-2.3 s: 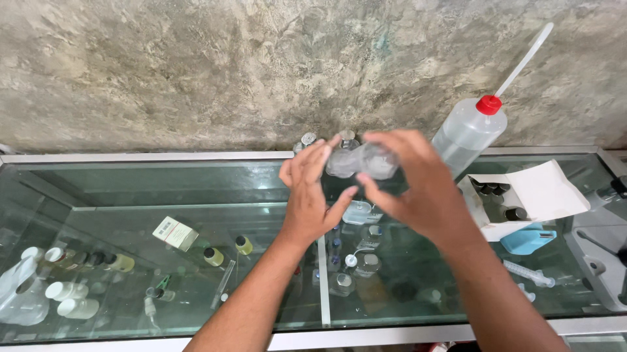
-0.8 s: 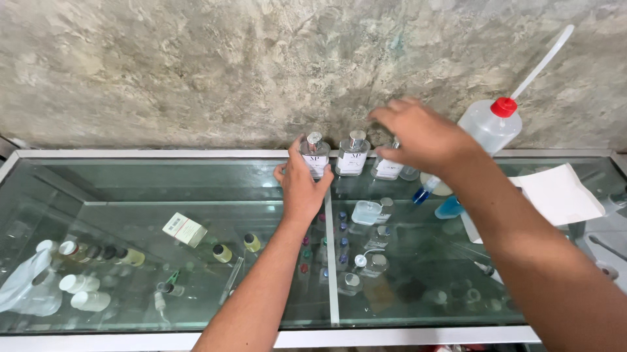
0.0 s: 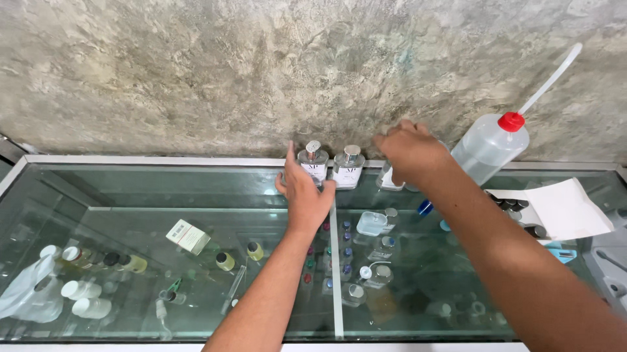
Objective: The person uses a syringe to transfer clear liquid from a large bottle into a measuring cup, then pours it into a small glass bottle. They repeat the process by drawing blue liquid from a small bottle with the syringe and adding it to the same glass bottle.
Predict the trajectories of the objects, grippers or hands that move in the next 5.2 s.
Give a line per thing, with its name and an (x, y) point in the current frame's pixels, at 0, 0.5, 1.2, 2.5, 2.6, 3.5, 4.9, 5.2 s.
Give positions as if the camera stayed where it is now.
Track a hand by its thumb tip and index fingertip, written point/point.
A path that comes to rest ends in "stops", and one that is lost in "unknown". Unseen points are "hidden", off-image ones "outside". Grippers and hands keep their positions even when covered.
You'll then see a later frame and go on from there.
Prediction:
plastic syringe with needle: (513, 295) (513, 295) (513, 295) (513, 295) (513, 295) (430, 285) (493, 293) (509, 295)
left hand: (327, 185)/(292, 145) (318, 182)/(280, 144) (328, 196)/(344, 199) (326, 279)/(315, 284) (327, 280)/(317, 281) (447, 259)/(461, 295) (464, 333)/(464, 309) (447, 313)/(454, 298)
right hand: (401, 183)/(381, 144) (389, 177)/(380, 154) (406, 286)/(407, 291) (569, 318)/(571, 304) (550, 319)/(552, 299) (439, 314)/(425, 313) (510, 325)/(506, 308) (568, 313)/(546, 293)

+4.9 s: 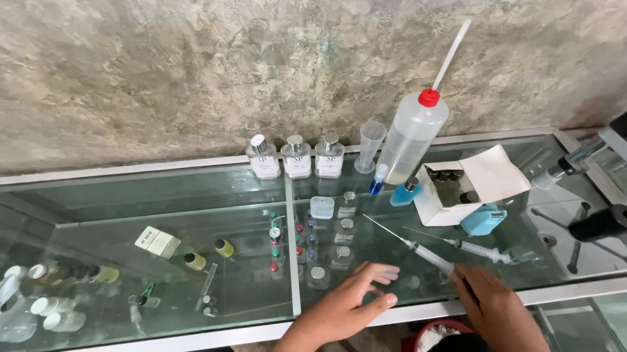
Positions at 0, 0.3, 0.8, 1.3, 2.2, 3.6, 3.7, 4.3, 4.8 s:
plastic syringe with needle: (434, 259) (485, 249) stops
plastic syringe with needle: (482, 251) (475, 250) (471, 253) (370, 228) (371, 228) (393, 245) (406, 248) (418, 260) (415, 259)
left hand: (392, 296)/(399, 276) (382, 281)/(391, 268) (379, 275)/(391, 273) (373, 209)/(387, 223) (374, 214)/(386, 234) (391, 241)/(396, 232) (392, 246)/(398, 230) (379, 186)/(379, 157) (391, 189)/(390, 177)
right hand: (454, 287)/(451, 272) (502, 269)/(484, 254) (478, 275)/(474, 265) (377, 253)/(367, 266) (382, 255)/(377, 285) (393, 260)/(386, 248) (410, 265)/(403, 255) (418, 271)/(414, 253) (420, 270)/(414, 255)

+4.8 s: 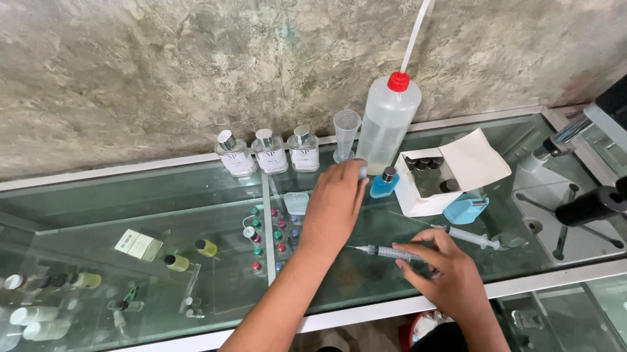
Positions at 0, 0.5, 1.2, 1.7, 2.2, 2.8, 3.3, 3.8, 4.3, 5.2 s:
plastic syringe with needle: (394, 253) (403, 258) (417, 266) (417, 266) (417, 266) (417, 266) hidden hidden hidden (421, 156)
small dark blue glass bottle: (360, 183) (358, 218) (352, 224) (354, 221) (351, 228) (360, 222) (361, 222) (362, 221) (361, 222) (343, 223)
translucent white bottle cap: (362, 171) (359, 210) (353, 218) (353, 213) (337, 223) (341, 167) (357, 172) (346, 184) stops
left hand: (365, 181)/(364, 168) (361, 223)/(365, 198) (366, 228)/(355, 200) (359, 223)/(348, 215) (351, 213)/(328, 233) (353, 169)/(352, 162) (360, 180)/(362, 164) (347, 189)/(348, 158) (355, 236)/(359, 213) (339, 234)/(341, 217)
right hand: (401, 263)/(394, 248) (362, 226)/(355, 211) (359, 222)/(361, 227) (362, 219)/(364, 215) (357, 226)/(362, 219) (353, 226)/(360, 214) (354, 227)/(360, 214) (353, 226)/(362, 214) (360, 229)/(380, 220) (445, 151)/(428, 139)

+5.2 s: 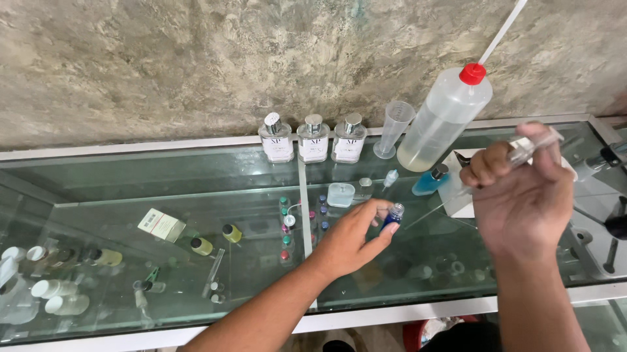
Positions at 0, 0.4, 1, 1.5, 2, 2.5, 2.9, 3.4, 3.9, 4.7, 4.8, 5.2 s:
plastic syringe with needle: (522, 154) (495, 109) (441, 127) (464, 125) (423, 118) (396, 130) (409, 129) (439, 133) (407, 132) (434, 144) (419, 145) (414, 150)
small dark blue glass bottle: (392, 218) (395, 214) (393, 211) (393, 217) (374, 249) (280, 156) (300, 160) (314, 173) (318, 177) (311, 172) stops
left hand: (392, 229)/(391, 212) (395, 225)/(395, 207) (394, 220)/(393, 206) (396, 229)/(393, 215) (375, 265)/(376, 241) (284, 164)/(280, 151) (305, 167)/(304, 150) (318, 178)/(326, 165) (318, 180)/(332, 170) (309, 174)/(321, 165) (307, 174)/(319, 164) (305, 171)/(317, 162)
right hand: (540, 151)/(524, 136) (529, 83)/(495, 98) (459, 110)/(440, 123) (508, 111)/(464, 104) (460, 100)/(423, 127) (419, 115)/(396, 140) (445, 120)/(412, 136) (480, 129)/(462, 127) (446, 127)/(425, 125) (480, 142)/(452, 130) (463, 141)/(435, 136) (453, 148)/(422, 144)

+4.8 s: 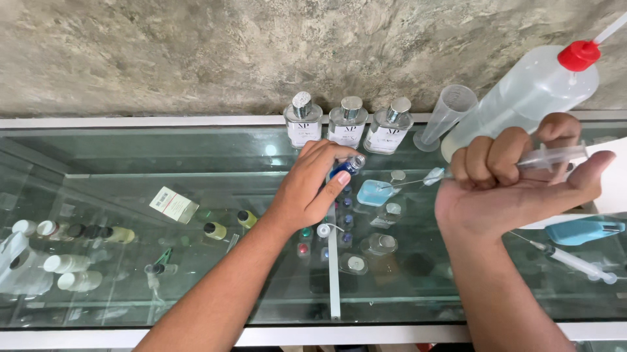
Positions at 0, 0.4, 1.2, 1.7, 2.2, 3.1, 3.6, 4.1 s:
plastic syringe with needle: (524, 161) (517, 168) (553, 155) (508, 163) (558, 162) (507, 178) (562, 196) (484, 257)
small dark blue glass bottle: (347, 168) (346, 166) (354, 172) (367, 183) (361, 176) (349, 167) (328, 156) (339, 205)
left hand: (345, 173)/(358, 160) (344, 170)/(355, 157) (355, 176)/(369, 163) (365, 188)/(381, 176) (359, 181)/(373, 170) (350, 172)/(362, 160) (330, 161)/(334, 142) (343, 217)/(344, 188)
right hand: (599, 163)/(535, 144) (578, 170)/(514, 154) (619, 165)/(584, 138) (564, 164)/(522, 150) outside/(596, 132) (551, 180)/(506, 163) (613, 202)/(589, 190) (518, 271)/(503, 253)

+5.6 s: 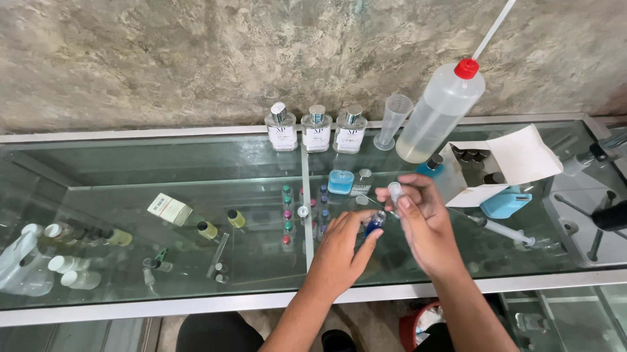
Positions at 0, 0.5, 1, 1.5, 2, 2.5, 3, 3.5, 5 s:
plastic syringe with needle: hidden hidden (432, 238) (432, 238) (432, 238) (432, 238) (432, 238) (432, 238) (444, 101)
small dark blue glass bottle: (374, 224) (374, 227) (373, 225) (373, 226) (373, 225) (378, 214) (386, 186) (392, 162) (393, 160)
translucent white bottle cap: (396, 193) (397, 205) (385, 209) (380, 213) (378, 209) (393, 198) (398, 171) (404, 146) (397, 143)
left hand: (379, 233)/(377, 216) (379, 235)/(378, 219) (376, 233)/(377, 222) (376, 232)/(376, 218) (376, 232)/(376, 219) (376, 233)/(367, 199) (316, 227)/(302, 205) (306, 220)/(298, 207) (351, 192)/(350, 179)
right hand: (403, 199)/(401, 183) (405, 210)/(406, 195) (377, 218)/(395, 198) (393, 218)/(380, 204) (383, 216)/(364, 206) (384, 205)/(388, 196) (389, 153)/(390, 137) (398, 158)/(407, 136) (478, 88)/(442, 99)

